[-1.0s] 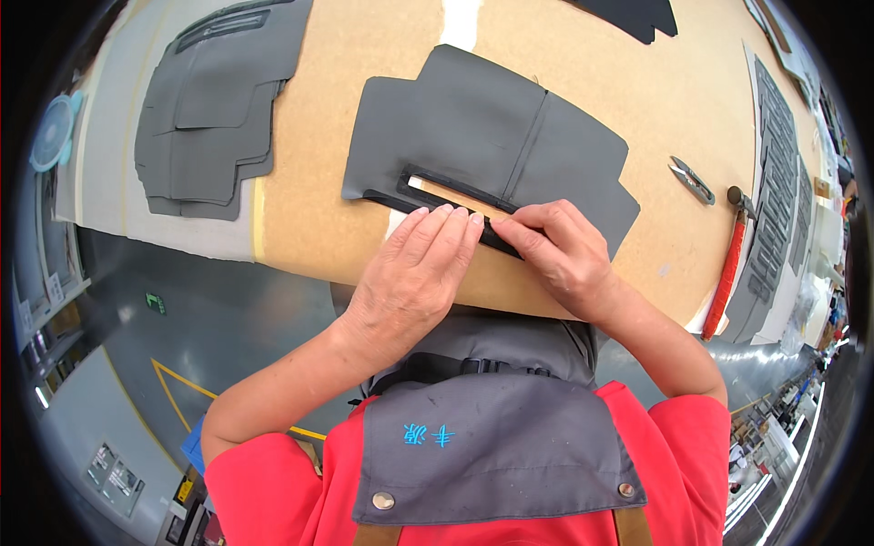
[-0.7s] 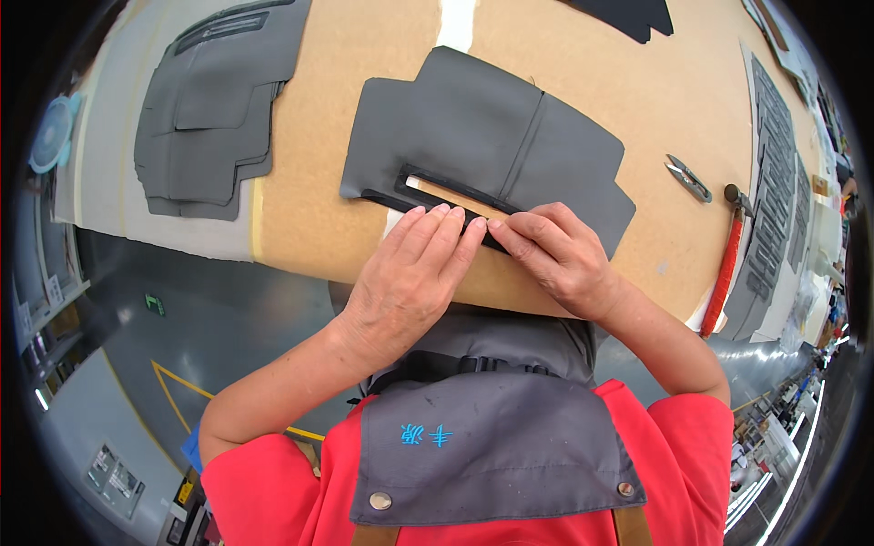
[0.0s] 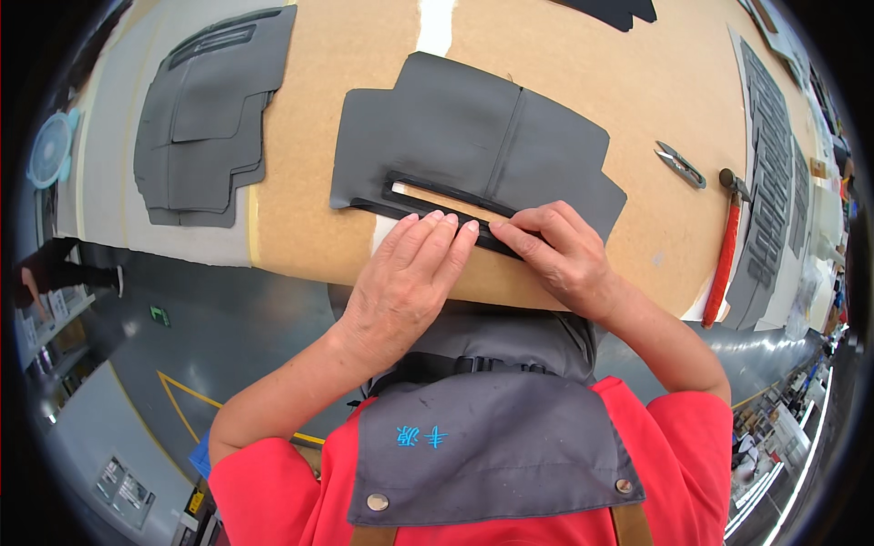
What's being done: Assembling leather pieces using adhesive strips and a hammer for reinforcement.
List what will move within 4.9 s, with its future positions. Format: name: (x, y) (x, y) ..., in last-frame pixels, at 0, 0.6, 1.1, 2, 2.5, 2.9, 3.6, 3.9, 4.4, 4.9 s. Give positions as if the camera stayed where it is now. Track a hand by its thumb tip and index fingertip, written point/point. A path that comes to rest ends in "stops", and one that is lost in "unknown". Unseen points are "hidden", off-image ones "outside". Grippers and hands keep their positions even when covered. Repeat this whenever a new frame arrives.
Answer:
gray leather panel with slot and black strips: (472, 154) (478, 157) (483, 160) (487, 161) (486, 161) (485, 166) (486, 172) stops
left hand: (436, 267)/(472, 225) (447, 272)/(486, 228) (458, 274)/(491, 228) (469, 283)/(513, 242) (480, 287)/(513, 244) (478, 289)/(510, 248) (478, 296)/(517, 261) (477, 297)/(520, 260) stops
right hand: (523, 252)/(503, 221) (529, 258)/(508, 230) (533, 265)/(516, 239) (539, 263)/(539, 250) (543, 273)/(542, 258) (546, 288)/(540, 267) (551, 294)/(541, 269) (557, 292)/(542, 264) (562, 279)/(543, 257) (568, 279)/(547, 259)

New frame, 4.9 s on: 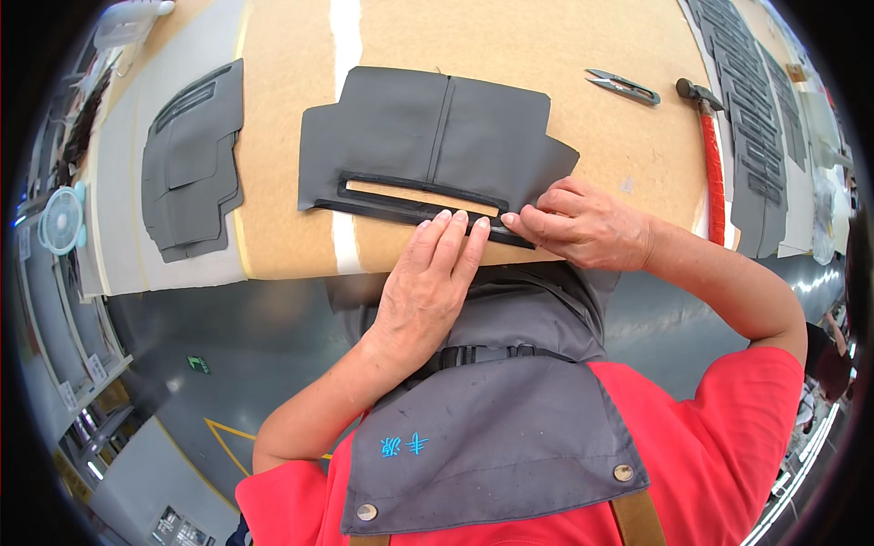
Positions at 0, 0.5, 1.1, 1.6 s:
gray leather panel with slot and black strips: (432, 150) (431, 151) (436, 143) (447, 137)
red-handled hammer: (713, 154) (713, 154) (709, 141) (627, 183)
left hand: (447, 268)/(484, 221) (433, 267)/(483, 219) (451, 258)/(501, 202) (442, 254)/(440, 213)
right hand: (541, 235)/(509, 218) (543, 237)/(510, 216) (705, 166)/(721, 159) (626, 232)/(637, 169)

